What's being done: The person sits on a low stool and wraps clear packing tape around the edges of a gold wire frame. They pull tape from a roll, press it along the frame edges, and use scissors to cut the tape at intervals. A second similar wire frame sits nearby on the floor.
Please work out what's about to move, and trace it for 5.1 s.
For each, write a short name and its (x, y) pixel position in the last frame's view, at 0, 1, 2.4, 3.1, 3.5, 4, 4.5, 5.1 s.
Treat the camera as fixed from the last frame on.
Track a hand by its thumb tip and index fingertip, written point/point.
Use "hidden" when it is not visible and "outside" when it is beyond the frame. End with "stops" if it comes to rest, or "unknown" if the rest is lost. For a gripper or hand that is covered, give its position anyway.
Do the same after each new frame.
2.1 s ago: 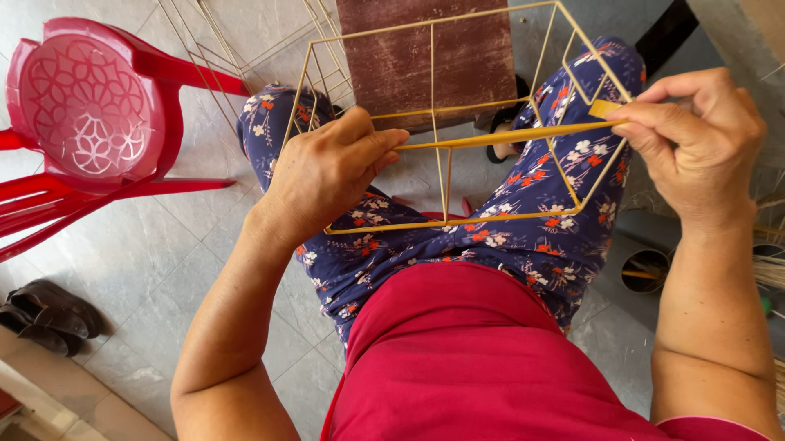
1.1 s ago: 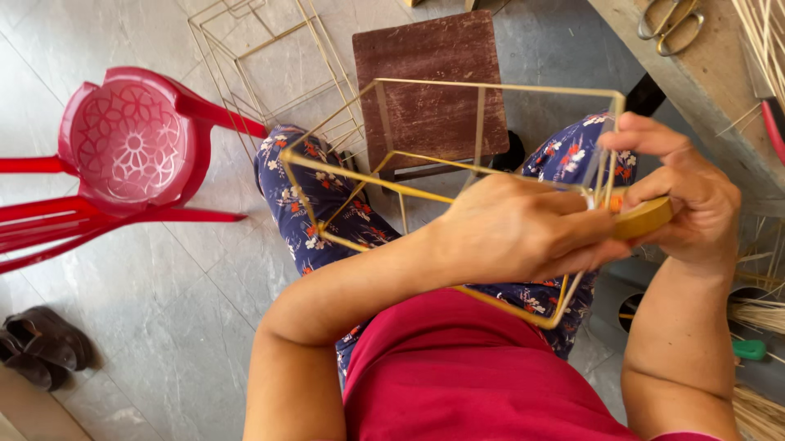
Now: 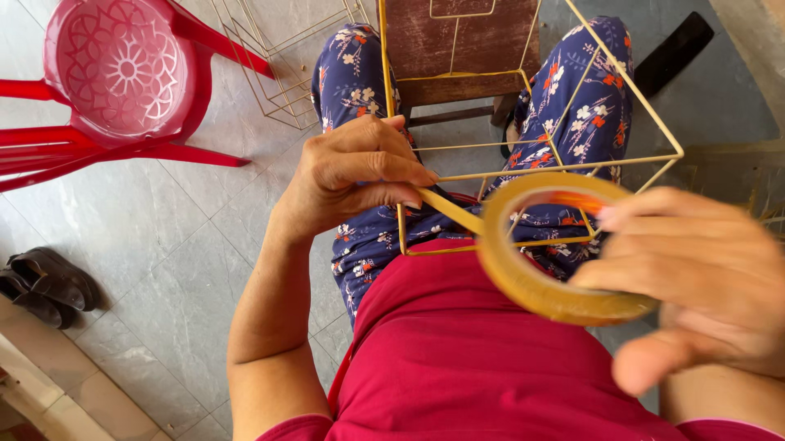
gold wire frame with yellow taped edges: (509, 116) (506, 132) (480, 119) (521, 155) (514, 129) (493, 128) (497, 95) (484, 97)
yellowish tape roll: (567, 249) (724, 152) (664, 159) (492, 150) (430, 135) (403, 158) (491, 190) (763, 174)
left hand: (418, 204)/(425, 175) (397, 179)/(397, 167) (642, 184)/(643, 150) (401, 165)/(388, 139) (353, 108)/(354, 95) (337, 132)/(335, 119) (342, 148)/(338, 130) (336, 153)/(326, 145)
right hand: (656, 380)/(617, 279) (677, 177)/(719, 142) (634, 164)/(650, 146) (504, 155)/(530, 141) (439, 154)/(470, 141) (421, 192)/(440, 165) (526, 283)/(516, 204) (715, 237)/(739, 214)

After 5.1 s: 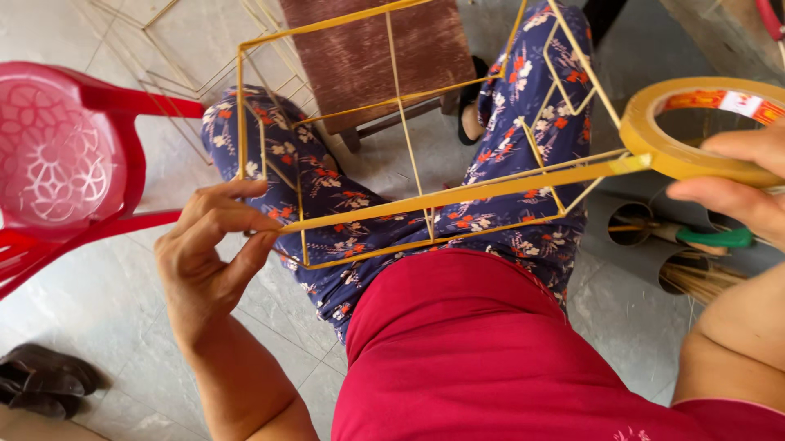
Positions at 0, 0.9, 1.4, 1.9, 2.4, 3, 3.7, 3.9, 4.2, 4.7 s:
gold wire frame with yellow taped edges: (417, 132) (424, 135) (419, 138) (418, 128) (422, 129) (425, 119) (417, 152) (455, 197) (468, 191) (430, 169)
yellowish tape roll: (711, 130) (673, 127) (614, 131) (611, 129) (608, 126) (659, 129) (599, 199) (557, 229) (485, 248) (426, 284)
left hand: (278, 227)/(265, 224) (268, 225)/(259, 221) (346, 201)/(339, 200) (375, 194)/(356, 196) (419, 181)/(409, 169) (635, 129)/(630, 110) (570, 245)/(539, 217) (526, 287)/(492, 266) (433, 272)/(426, 256) (356, 270)/(350, 248)
right hand: (680, 200)/(697, 173) (635, 154)/(671, 143) (626, 145)/(619, 122) (621, 134)/(621, 123) (613, 127)/(620, 117) (633, 143)/(654, 89) (598, 243)/(589, 187) (535, 267)/(553, 214) (463, 275)/(497, 231) (436, 326)/(450, 290)

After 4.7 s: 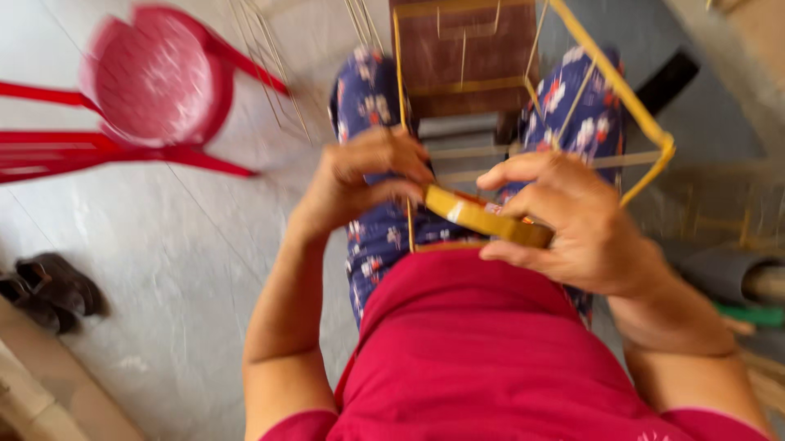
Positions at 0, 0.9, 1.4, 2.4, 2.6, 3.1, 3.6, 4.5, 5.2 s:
gold wire frame with yellow taped edges: (515, 123) (506, 147) (506, 146) (508, 125) (509, 132) (509, 141) (508, 141) (517, 131) (504, 129)
yellowish tape roll: (488, 217) (750, 166) (696, 154) (616, 153) (611, 151) (614, 153) (639, 183) (690, 154) (739, 148)
left hand: (422, 203)/(423, 180) (411, 196)/(406, 189) (415, 200)/(420, 183) (586, 174)/(551, 171) (484, 176)/(456, 172) (559, 171)/(567, 158) (624, 173)/(632, 163) (657, 167)/(642, 155) (677, 165)/(705, 143)
right hand: (487, 259)/(509, 225) (705, 211)/(751, 188) (656, 176)/(670, 154) (626, 158)/(632, 143) (623, 153)/(624, 137) (633, 154)/(625, 136) (657, 150)/(649, 117) (726, 161)/(709, 125) unknown

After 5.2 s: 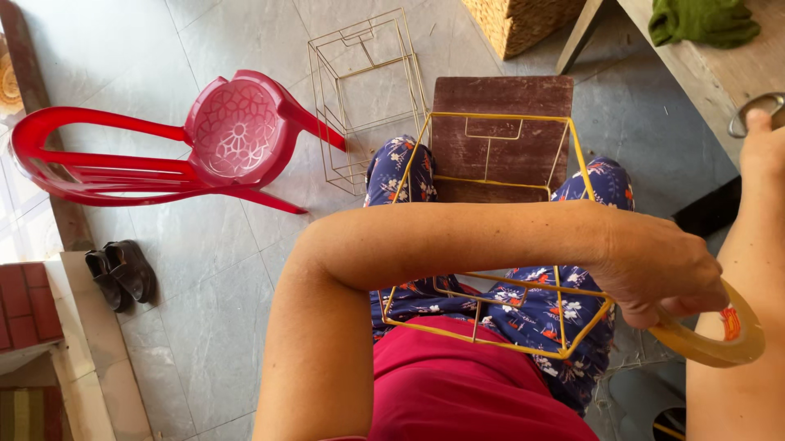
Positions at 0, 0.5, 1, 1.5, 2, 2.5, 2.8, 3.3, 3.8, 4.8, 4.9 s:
gold wire frame with yellow taped edges: (493, 239) (489, 238) (485, 245) (484, 251) (479, 246) (481, 280) (467, 260) (458, 259) (458, 260) (470, 239) (469, 238)
yellowish tape roll: (705, 321) (706, 309) (731, 339) (720, 349) (739, 348) (485, 221) (335, 146) (311, 194) (320, 204) stops
metal scissors with brass handles: hidden (773, 184) (732, 427) (615, 404) (611, 375) (730, 380) (626, 293) (597, 401) (507, 248) (571, 327) (562, 328)
left hand: (644, 319)/(673, 306) (630, 314)/(656, 304) (644, 312)/(681, 317) (649, 326)/(678, 324) (657, 321)/(695, 320) (516, 176)/(515, 173) (355, 201)/(329, 175) (320, 236)/(310, 216) (329, 235)/(322, 218) (334, 247)/(325, 225) (328, 252)/(320, 229)

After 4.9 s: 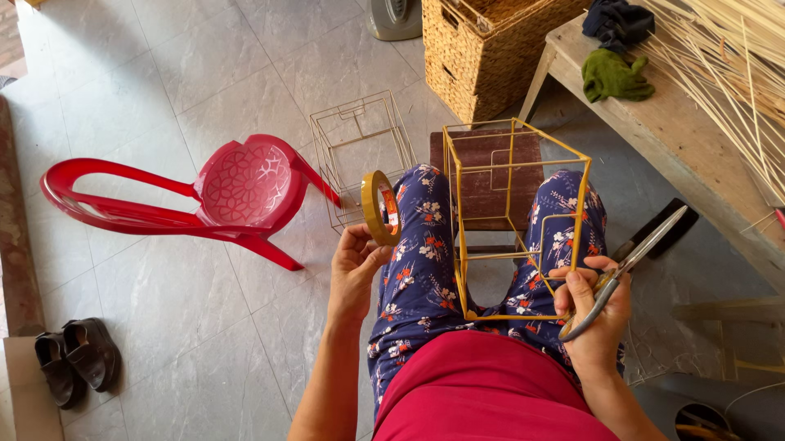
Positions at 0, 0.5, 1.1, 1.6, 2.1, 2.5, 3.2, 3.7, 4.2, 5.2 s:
gold wire frame with yellow taped edges: (515, 220) (511, 220) (512, 223) (512, 223) (512, 223) (512, 212) (504, 189) (524, 132) (513, 158) (524, 208)
yellowish tape roll: (380, 208) (374, 204) (471, 296) (568, 328) (571, 317) (555, 320) (587, 212) (606, 106) (561, 176) (511, 241)
metal scissors with brass handles: (617, 272) (614, 266) (696, 316) (693, 341) (691, 330) (640, 321) (638, 147) (614, 19) (507, 142) (502, 219)
left hand: (387, 248)/(376, 230) (383, 249)/(370, 228) (439, 362)/(445, 328) (484, 310)/(488, 292) (472, 290)/(478, 275) (535, 283)/(572, 259) (516, 201)/(537, 179) (510, 153)/(532, 133) (508, 241)/(505, 234) (454, 267)/(445, 263)
right hand: (576, 274)/(588, 264) (574, 272)/(580, 258) (632, 330)/(644, 280) (669, 377)/(636, 321) (652, 356)/(637, 308) (586, 334)/(612, 295) (600, 188)/(618, 152) (597, 79)/(600, 28) (560, 153)/(521, 121) (520, 250)/(502, 203)

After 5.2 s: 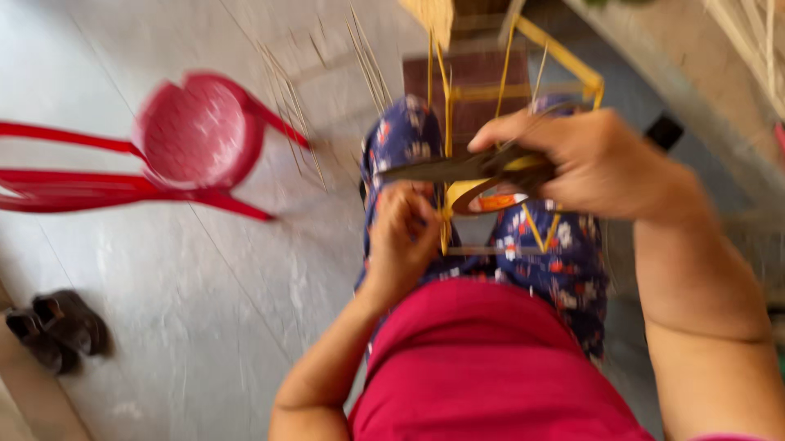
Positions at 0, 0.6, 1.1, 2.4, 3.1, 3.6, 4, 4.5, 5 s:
gold wire frame with yellow taped edges: (515, 147) (512, 160) (511, 166) (498, 167) (488, 170) (483, 163) (469, 165) (473, 162) (483, 158)
yellowish tape roll: (500, 186) (589, 235) (589, 225) (613, 193) (609, 196) (636, 206) (620, 203) (631, 201) (677, 178)
metal scissors with brass handles: (491, 163) (673, 243) (649, 225) (664, 190) (665, 193) (705, 204) (711, 217) (578, 284) (575, 253)
left hand: (437, 217)/(427, 215) (468, 208)/(479, 197) (477, 189)/(479, 179) (482, 195)/(485, 186) (543, 200)/(548, 190) (599, 187)/(592, 186) (579, 193)/(601, 181) (576, 201)/(604, 192) (627, 178)/(645, 170)
right hand: (511, 198)/(491, 145) (620, 257)/(634, 204) (607, 248)/(615, 195) (626, 217)/(646, 186) (625, 214)/(645, 183) (642, 218)/(677, 194) (646, 225)/(699, 207) (562, 315)/(550, 289) (556, 265)/(545, 256)

